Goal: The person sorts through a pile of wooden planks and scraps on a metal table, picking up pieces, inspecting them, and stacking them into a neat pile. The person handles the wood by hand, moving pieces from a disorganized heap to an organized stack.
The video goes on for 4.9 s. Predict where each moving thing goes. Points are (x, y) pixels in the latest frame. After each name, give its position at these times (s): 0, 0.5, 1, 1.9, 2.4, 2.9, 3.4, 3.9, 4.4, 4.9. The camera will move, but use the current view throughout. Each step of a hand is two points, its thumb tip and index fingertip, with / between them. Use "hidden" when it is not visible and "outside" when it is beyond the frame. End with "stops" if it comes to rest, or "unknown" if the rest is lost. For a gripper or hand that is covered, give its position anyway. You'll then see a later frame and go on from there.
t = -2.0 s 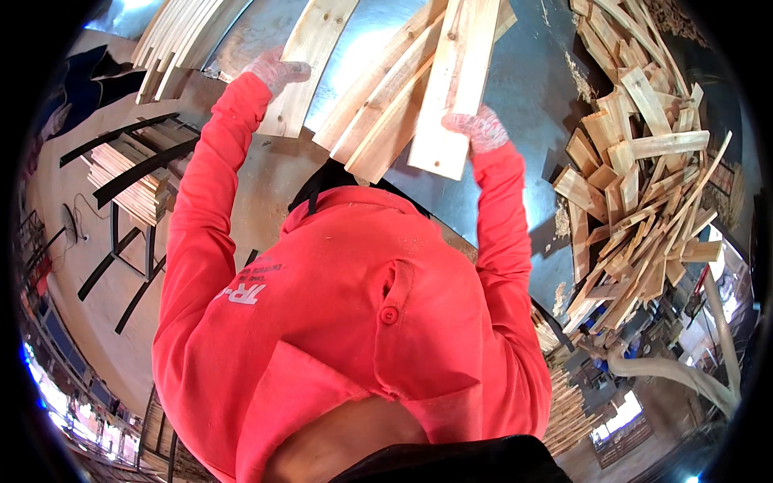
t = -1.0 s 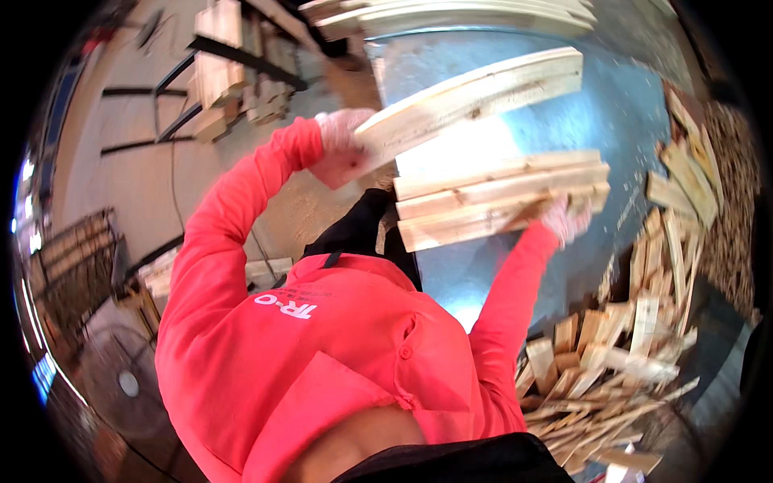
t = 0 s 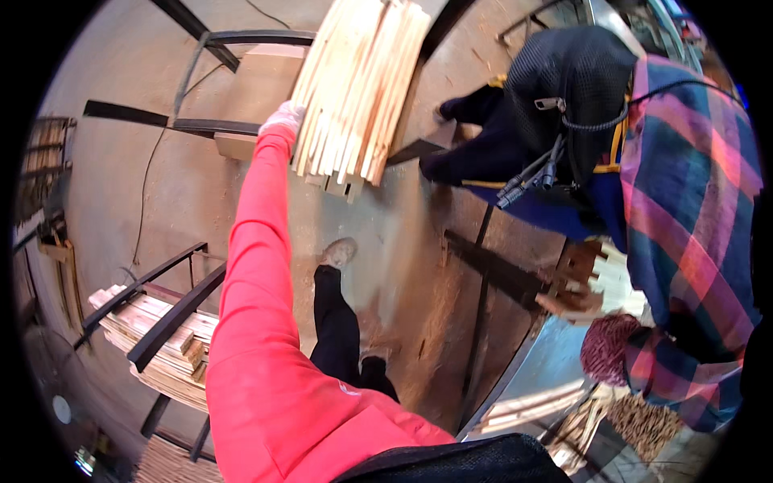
bunch of wooden planks: (531, 405) (530, 403) (545, 382) (535, 422) (535, 422) (535, 422) (535, 422) (535, 422) (535, 422) hidden
long pale plank: hidden hidden hidden (552, 453) (506, 410) (503, 410) (519, 408) (513, 407) (534, 406) (519, 392)
short wooden offcut: hidden hidden hidden hidden outside (518, 435) (528, 458) hidden hidden hidden
pair of tan planks: hidden hidden hidden hidden hidden hidden hidden (542, 422) (502, 401) (507, 386)
left hand: (303, 105)/(292, 104) (520, 402)/(533, 370) (499, 402)/(518, 379) (541, 479)/(546, 477) (529, 425)/(524, 415) (489, 430)/(491, 409) (503, 428)/(516, 406) (503, 425)/(514, 410) (512, 431)/(522, 408) (504, 422)/(517, 394)
right hand: (496, 440)/(504, 443) (504, 418)/(498, 421) (510, 450)/(523, 450) outside (513, 480)/outside (490, 460)/(514, 454) (529, 444)/(551, 448) (533, 461)/(543, 449) (558, 416)/(556, 415) (521, 413)/(520, 407)

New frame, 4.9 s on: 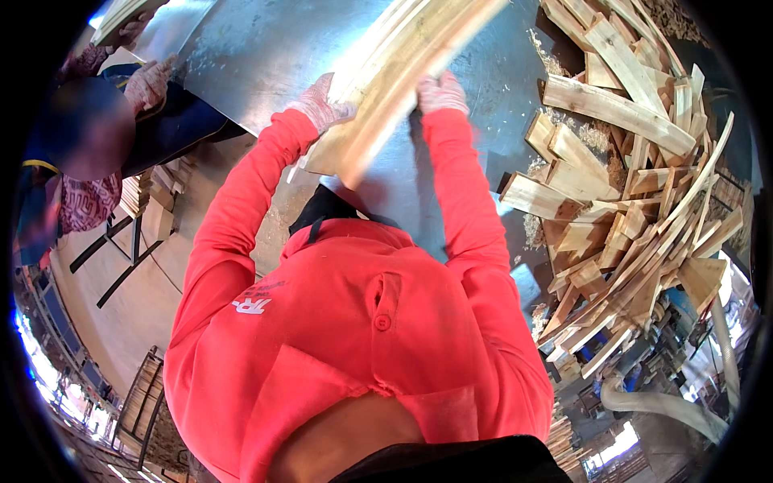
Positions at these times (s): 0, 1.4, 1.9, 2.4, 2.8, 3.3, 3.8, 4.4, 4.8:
long pale plank: (356, 70) (360, 19) (343, 25) (358, 23) (310, 13) outside stops
pair of tan planks: (405, 78) (375, 8) (363, 38) (379, 33) (333, 23) outside stops
brown-streaked plank: hidden hidden hidden hidden hidden hidden (599, 275) (537, 207) (516, 217)
wide knotty plank: hidden hidden hidden hidden hidden hidden (599, 305) (576, 272) (547, 285)
left hand: (356, 114)/(340, 76) (361, 79)/(328, 40) (332, 107)/(314, 64) (342, 118)/(315, 67) (268, 103)/(247, 63) (542, 127)/(543, 105) (585, 268)/(579, 258) (519, 204)/(517, 189) (519, 201)/(521, 193)
right hand: (423, 76)/(434, 73) (365, 23)/(370, 38) (592, 84)/(611, 133) (386, 115)/(389, 89) (528, 145)/(554, 118) (526, 172)/(539, 160) (552, 285)/(578, 283) (521, 284)/(561, 289) (505, 357)/(520, 329)

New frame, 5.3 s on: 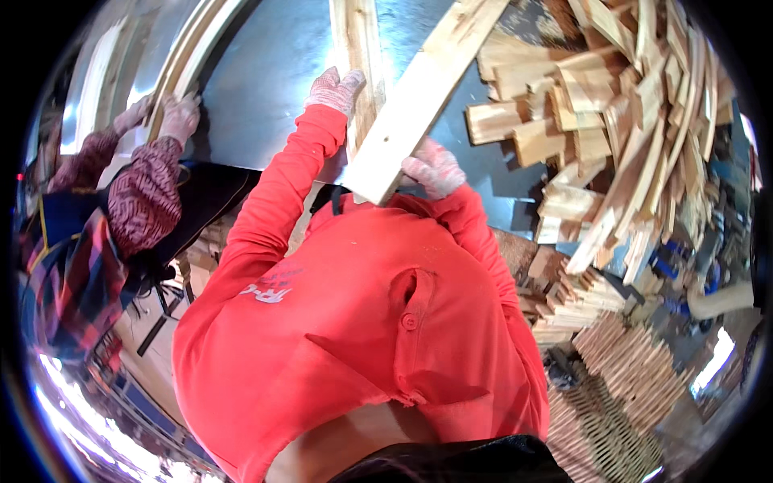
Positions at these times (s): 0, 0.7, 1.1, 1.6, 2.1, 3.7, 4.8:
brown-streaked plank: (360, 60) (310, 19) (310, 19) (310, 19) (310, 19) hidden hidden
wide knotty plank: (429, 94) (411, 111) (388, 46) (316, 101) (358, 68) (224, 96) (224, 96)
golden wooden plank: hidden hidden hidden hidden hidden (461, 59) (389, 88)
left hand: (356, 71)/(349, 70) (290, 58)/(238, 10) (266, 71)/(263, 41) (312, 87)/(312, 83) (347, 79)/(360, 72) (401, 116)/(378, 73) (386, 118)/(378, 111)
right hand: (405, 162)/(397, 134) (416, 98)/(433, 77) (504, 75)/(507, 51) (446, 61)/(428, 20) (319, 180)/(271, 159) outside (492, 154)/(488, 104)

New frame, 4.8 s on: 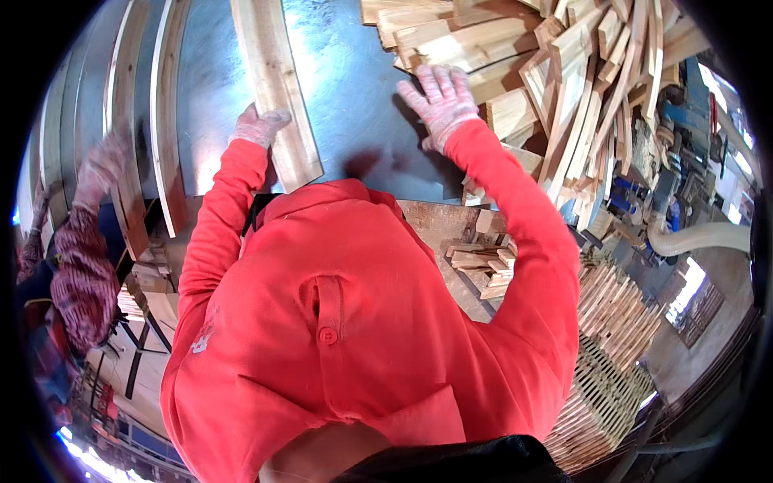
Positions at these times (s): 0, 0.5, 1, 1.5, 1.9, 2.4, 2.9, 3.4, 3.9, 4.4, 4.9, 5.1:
golden wooden plank: (273, 85) (252, 6) (257, 96) (235, 56) (217, 65) (253, 116) stops
smooth tan plank: hidden (414, 46) outside (249, 57) (230, 69) (260, 116) stops
broad pale plank: hidden hidden hidden hidden (542, 172) (547, 180) (519, 167) (371, 6) (370, 90) (290, 65) (295, 68) (306, 76)
greyish pale plank: hidden hidden hidden hidden hidden (557, 182) (488, 123) (341, 43) (345, 76) (287, 40) (274, 31) (282, 66)
pinkish wooden plank: hidden hidden hidden hidden hidden hidden hidden hidden (542, 102) (535, 115) (472, 68) (394, 22)
left hand: (284, 112)/(278, 104) (261, 126)/(255, 115) (271, 120)/(254, 103) (239, 146)/(209, 126) (235, 141)/(195, 113) (502, 192)/(502, 189) (464, 213)/(465, 209) (369, 115)/(373, 97) (363, 88)/(357, 75) (267, 39)/(274, 33) (291, 57)/(253, 46) (309, 107)/(271, 81)
right hand: (404, 131)/(393, 78) (181, 154)/(165, 87) (290, 12)/outside (476, 81)/(516, 65) (552, 171)/(584, 151) (487, 265)/(505, 252) (467, 241)/(509, 223) (517, 146)/(560, 116) (526, 132)/(576, 109) (552, 169)/(566, 137) outside outside

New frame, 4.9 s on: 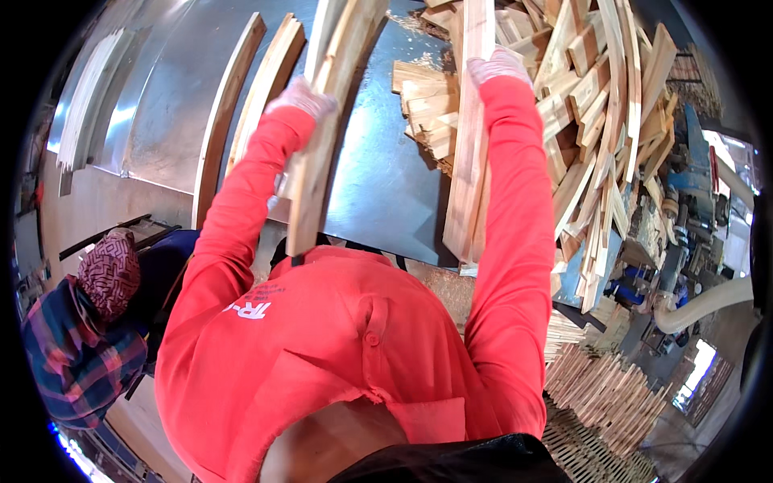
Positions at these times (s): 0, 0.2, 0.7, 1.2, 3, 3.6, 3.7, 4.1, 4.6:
broad pale plank: (329, 121) (336, 130) (316, 130) (304, 156) hidden hidden hidden hidden hidden
greyish pale plank: (316, 85) (319, 116) (299, 125) (289, 147) hidden hidden hidden hidden hidden
pinkish wooden plank: (471, 133) (409, 91) (363, 142) (359, 147) hidden hidden hidden hidden hidden
striped wooden plank: hidden hidden hidden hidden (502, 138) (520, 151) (523, 156) (426, 133) (375, 185)
light wooden plank: hidden hidden hidden hidden hidden (579, 211) (586, 203) (543, 246) (361, 160)
left hand: (326, 111)/(299, 95) (334, 155)/(308, 129) (322, 167)/(283, 130) (311, 160)/(274, 126) (210, 119)/(207, 97) (493, 156)/(482, 150) (495, 142)/(481, 134) (320, 30)/(329, 22) (279, 80)/(294, 89)
right hand: (461, 51)/(487, 48) (412, 29)/(438, 40) (345, 146)/(378, 100) (365, 134)/(364, 124) (403, 155)/(423, 114) (494, 138)/(538, 132) (541, 168)/(576, 180) (520, 307)/(526, 285) (364, 233)/(374, 206)

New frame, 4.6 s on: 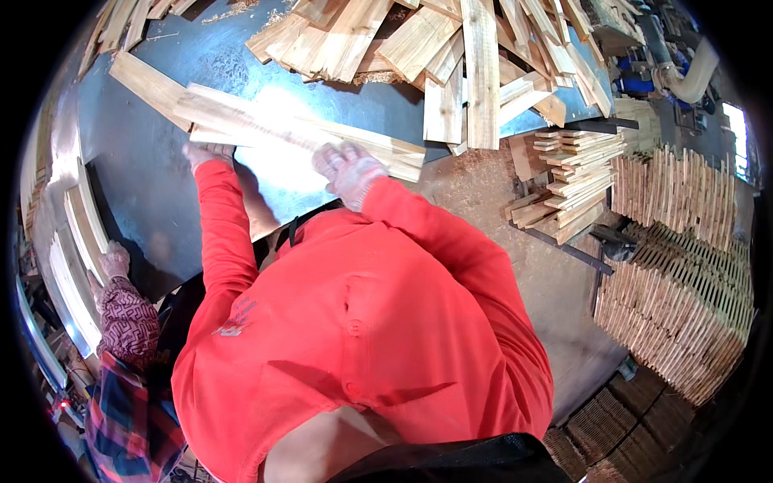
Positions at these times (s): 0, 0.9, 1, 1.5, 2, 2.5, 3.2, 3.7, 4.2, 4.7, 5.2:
striped wooden plank: (326, 139) (314, 131) (331, 143) (302, 146) (205, 168) (165, 161) (146, 200) (141, 232) (140, 163) (140, 163) hidden
light wooden plank: (284, 130) (279, 133) (292, 153) (269, 161) (218, 154) (172, 156) (152, 193) (148, 228) (149, 160) (149, 160) hidden
pale wooden slat: (443, 109) (443, 109) (438, 97) (413, 53) (275, 126) (204, 143) (170, 179) (155, 225) (161, 150) (161, 150) hidden
long knotty plank: hidden hidden hidden hidden hidden hidden hidden (400, 20) (435, 11) (393, 9) (341, 51)
orange-toned plank: hidden hidden hidden hidden hidden hidden hidden hidden hidden outside (344, 46)
left hand: (181, 140)/(201, 133) (224, 148)/(236, 145) (244, 140)/(231, 144) (236, 155)/(236, 154) (261, 132)/(239, 157) (212, 122)/(166, 138) (199, 191)/(179, 206) (187, 278)/(169, 281) (372, 41)/(359, 25) (356, 26)/(351, 27) (331, 45)/(327, 46)
right hand: (337, 182)/(325, 154) (348, 161)/(337, 121) (406, 75)/(399, 44) (460, 103)/(462, 48) (293, 167)/(286, 109) (213, 145)/(225, 131) (222, 216)/(206, 185) (340, 88)/(333, 62) (468, 20)/(467, 7) outside outside

